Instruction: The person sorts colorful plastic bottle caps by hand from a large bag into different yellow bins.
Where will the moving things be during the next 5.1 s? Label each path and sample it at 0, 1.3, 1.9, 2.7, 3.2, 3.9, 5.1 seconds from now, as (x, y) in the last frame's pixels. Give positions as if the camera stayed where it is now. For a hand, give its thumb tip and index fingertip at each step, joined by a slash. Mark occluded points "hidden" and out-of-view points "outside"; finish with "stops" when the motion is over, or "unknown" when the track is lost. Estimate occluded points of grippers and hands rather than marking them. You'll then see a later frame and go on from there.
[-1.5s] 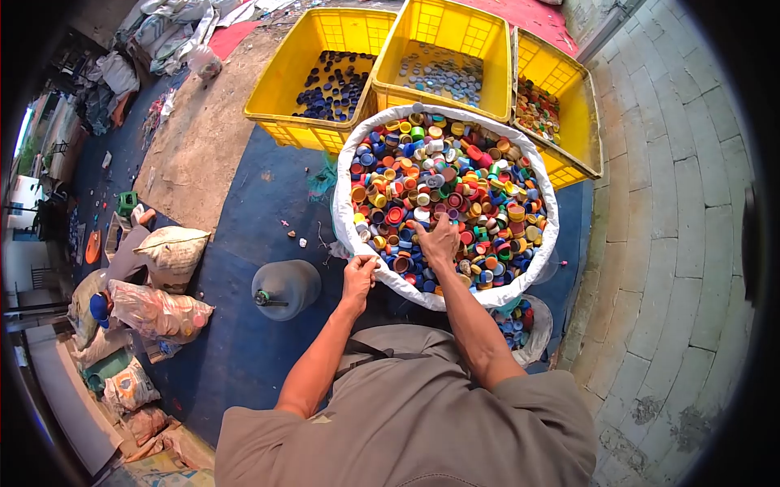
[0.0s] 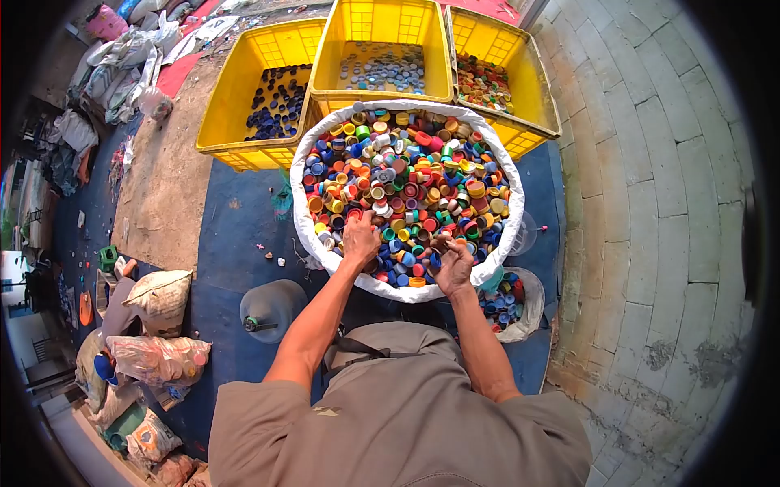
dark blue bottle caps: hidden (307, 278) hidden hidden (335, 252) hidden hidden
dark blue bottle caps: hidden hidden hidden (424, 282) (391, 264) hidden hidden
left hand: (375, 231)/(370, 214) (295, 261)/(304, 257) (322, 256)/(322, 257) (373, 238)/(363, 225) (326, 233)/(340, 236) (221, 177)/(250, 171) (323, 238)/(320, 219)
right hand: (450, 244)/(441, 238) (342, 237)/(345, 215) (344, 221)/(356, 202) (440, 271)/(426, 258) (406, 257)/(390, 245) (306, 188)/(307, 173) (385, 279)/(386, 264)

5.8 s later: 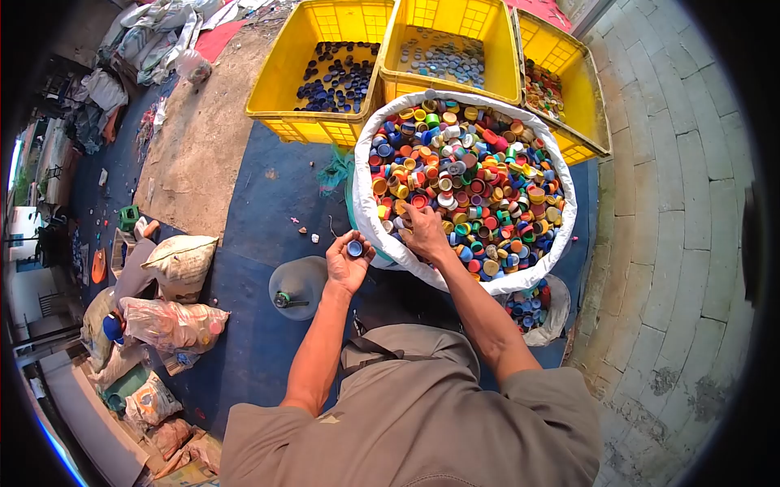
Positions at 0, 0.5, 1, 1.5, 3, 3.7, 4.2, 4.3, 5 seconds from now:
light blue bottle caps: (355, 248) (354, 270) hidden hidden (385, 256) (426, 245) (482, 44) (483, 33) hidden
light blue bottle caps: hidden hidden (459, 246) (477, 278) hidden (459, 262) (518, 66) (509, 55) hidden
left hand: (349, 234)/(357, 232) (351, 251)/(357, 251) (408, 232)/(397, 226) (420, 218)/(415, 201) (382, 247)/(385, 245) (419, 229)/(431, 230) (439, 45)/(460, 67) (433, 66)/(440, 75) (421, 227)/(408, 201)
right hand: (405, 231)/(406, 205) (403, 229)/(400, 203) (464, 245)/(460, 228) (485, 275)/(482, 261) (428, 234)/(446, 222) (473, 264)/(460, 245) (546, 125)/(532, 102) (543, 136)/(533, 116) (472, 263)/(477, 246)

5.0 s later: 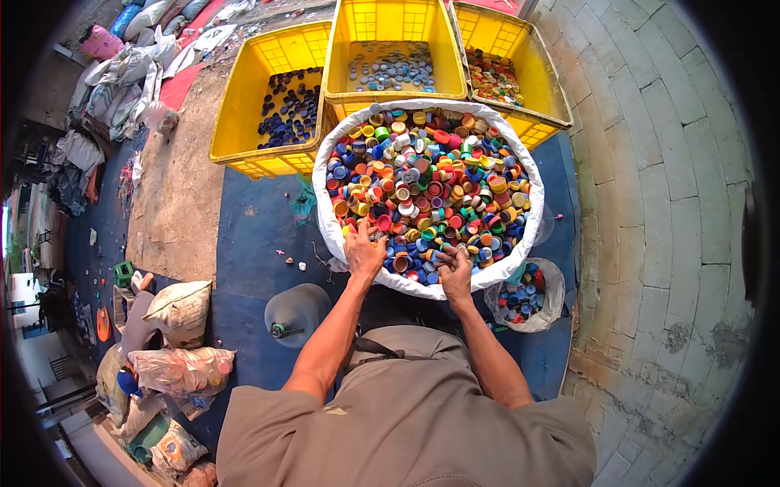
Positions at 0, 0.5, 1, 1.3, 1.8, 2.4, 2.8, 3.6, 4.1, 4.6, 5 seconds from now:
red bottle caps: hidden hidden (363, 244) (342, 288) hidden hidden hidden (352, 265) (357, 284) (397, 259) (476, 177)
red-orange bottle caps: hidden hidden hidden hidden hidden (427, 274) (436, 274) hidden hidden (453, 256) (503, 199)
left hand: (385, 239)/(367, 217) (389, 229)/(381, 209) (357, 252)/(362, 237) (334, 270)/(342, 272) (364, 258)/(355, 255) (373, 227)/(364, 209) (377, 224)/(367, 205) (344, 249)/(359, 243) (352, 266)/(358, 255) (392, 235)/(406, 232) (463, 143)/(483, 161)
right hand: (441, 265)/(444, 248) (443, 282)/(445, 265) (411, 252)/(415, 236) (399, 238)/(396, 215) (400, 233)/(398, 216) (431, 267)/(424, 256) (437, 267)/(432, 254) (413, 210)/(416, 190) (407, 207)/(405, 193) (459, 250)/(451, 237) (519, 202)/(509, 192)

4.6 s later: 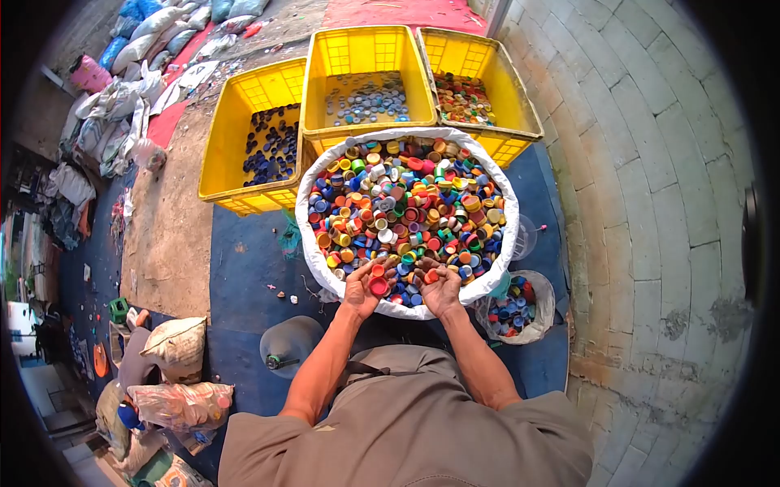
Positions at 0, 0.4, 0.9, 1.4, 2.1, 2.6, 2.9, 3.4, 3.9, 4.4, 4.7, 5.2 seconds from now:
red bottle caps: (378, 284) (445, 199) hidden hidden hidden hidden hidden hidden hidden hidden hidden hidden
red-orange bottle caps: (431, 276) (473, 216) hidden hidden hidden hidden hidden hidden hidden hidden hidden hidden
orange bottle caps: hidden hidden hidden hidden hidden hidden hidden (407, 291) (400, 286) (381, 268) (369, 257) (351, 240)
left hand: (371, 261)/(385, 257) (430, 168)/(451, 183) (359, 196)/(361, 193) (324, 292)/(332, 305) (317, 315)/(328, 325) (323, 306)/(331, 314) (334, 278)/(324, 273) (341, 228)/(340, 207) (342, 227)/(338, 205) (304, 274)/(312, 261) (299, 286)/(307, 285) (311, 250)/(300, 240)
right hand: (437, 269)/(428, 258) (488, 217)/(479, 209) (473, 234)/(473, 223) (395, 276)/(401, 268) (356, 258)/(363, 238) (360, 255)/(364, 235) (368, 260)/(375, 242) (413, 278)/(409, 285) (409, 269)/(407, 282) (348, 232)/(353, 216) (340, 229)/(338, 211) (349, 240)/(351, 229)

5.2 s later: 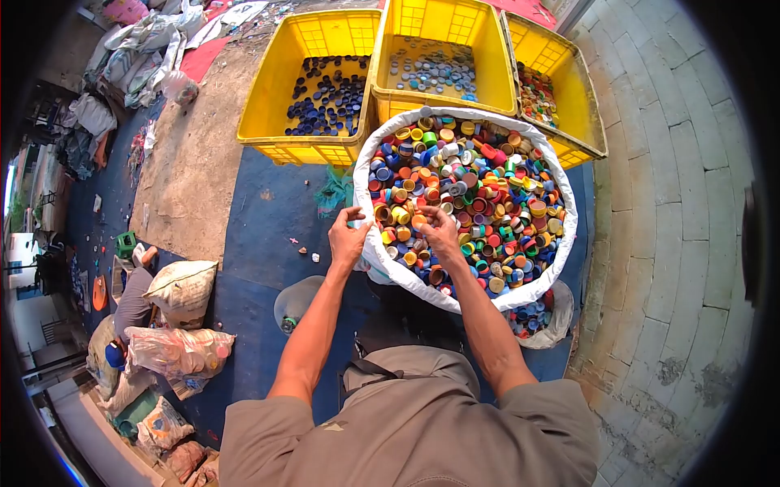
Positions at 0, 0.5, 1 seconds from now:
orange bottle caps: (419, 222) (438, 288) (444, 268)
left hand: (370, 224)/(359, 210) (383, 201)/(377, 171) (394, 193)/(386, 179)
right hand: (418, 222)/(420, 209) (439, 288)/(438, 273) (449, 265)/(439, 250)

